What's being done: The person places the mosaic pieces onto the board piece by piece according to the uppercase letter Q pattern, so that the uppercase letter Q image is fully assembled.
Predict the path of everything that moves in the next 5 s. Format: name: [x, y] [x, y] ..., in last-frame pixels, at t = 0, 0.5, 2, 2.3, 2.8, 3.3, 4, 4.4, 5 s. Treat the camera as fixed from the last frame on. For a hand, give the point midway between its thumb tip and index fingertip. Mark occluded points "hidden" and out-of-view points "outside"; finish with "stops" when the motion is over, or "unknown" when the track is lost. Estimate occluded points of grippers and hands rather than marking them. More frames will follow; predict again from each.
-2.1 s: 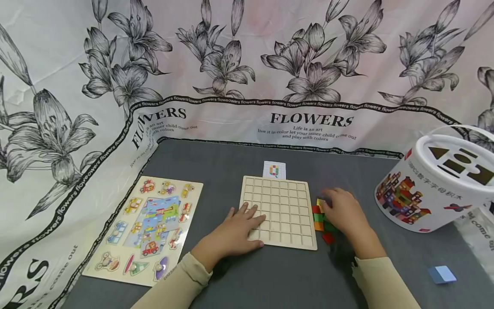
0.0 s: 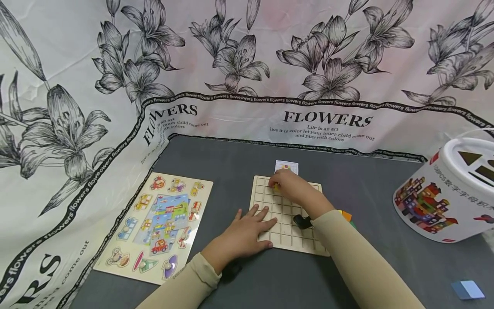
red square mosaic piece: [330, 213] [330, 213] [330, 213] [330, 213] [330, 213] [328, 214] [290, 186] [286, 190] [287, 192]
right hand: [276, 187] [277, 187] [280, 189] [287, 185] [336, 206] [331, 214] [296, 186] stops

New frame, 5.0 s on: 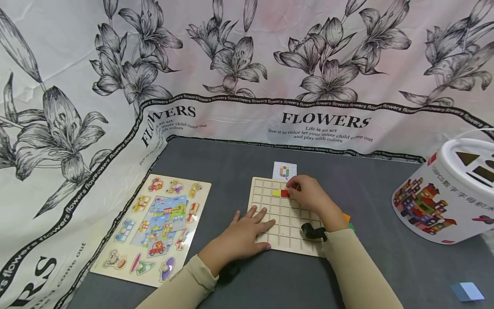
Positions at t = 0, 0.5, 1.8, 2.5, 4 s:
yellow quarter-circle mosaic piece: [336, 214] [336, 214] [329, 205] [293, 194] [294, 195]
right hand: [292, 189] [338, 210] [332, 206] [293, 190] [334, 221]

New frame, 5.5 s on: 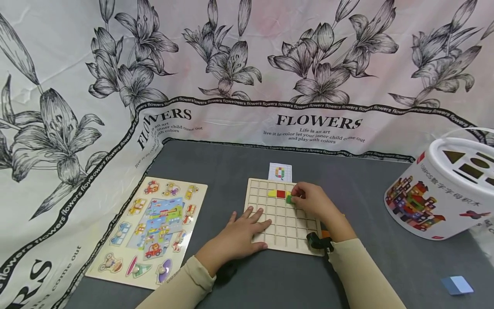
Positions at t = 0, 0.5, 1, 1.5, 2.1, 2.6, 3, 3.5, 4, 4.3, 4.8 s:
green square mosaic piece: [335, 224] [335, 224] [335, 224] [335, 224] [335, 225] [335, 227] [301, 208] [290, 210] stops
right hand: [295, 197] [294, 201] [295, 200] [327, 208] [338, 224] [338, 224] [307, 208] [295, 207] [295, 211] [295, 211] [303, 206]

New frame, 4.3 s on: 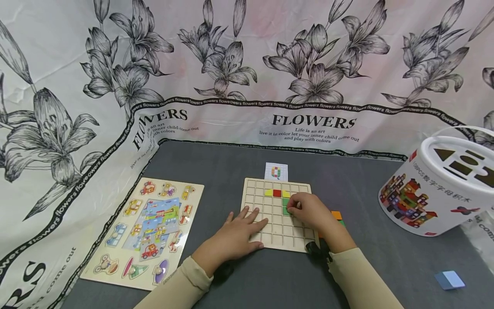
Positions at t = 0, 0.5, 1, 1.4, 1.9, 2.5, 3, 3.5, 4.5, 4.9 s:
orange square mosaic piece: [336, 215] [336, 215] [336, 215] [337, 215] [329, 207] [267, 196] stops
right hand: [291, 210] [299, 204] [340, 214] [340, 215] [330, 207] [273, 195] [272, 198] [273, 199] [320, 231] [321, 232]

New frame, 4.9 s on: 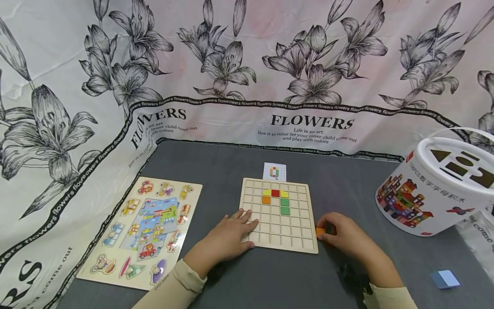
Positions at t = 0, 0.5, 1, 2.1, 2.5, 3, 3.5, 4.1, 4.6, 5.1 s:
orange square mosaic piece: [320, 232] [307, 212] [265, 206] stops
green quarter-circle mosaic piece: [338, 225] [338, 225] [338, 225] [338, 225] [337, 225] [335, 225] [316, 216] [265, 216] stops
right hand: [319, 231] [308, 210] [269, 204] [276, 203] [330, 206] [338, 225] [315, 218] [269, 215] stops

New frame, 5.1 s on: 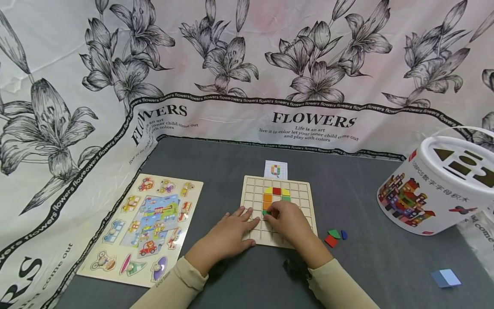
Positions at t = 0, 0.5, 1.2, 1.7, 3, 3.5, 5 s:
red square mosaic piece: [331, 241] [331, 241] [331, 241] [331, 241] [328, 237] [297, 210] [277, 217]
right hand: [269, 216] [270, 216] [270, 216] [305, 209] [328, 237] [300, 212] [305, 205]

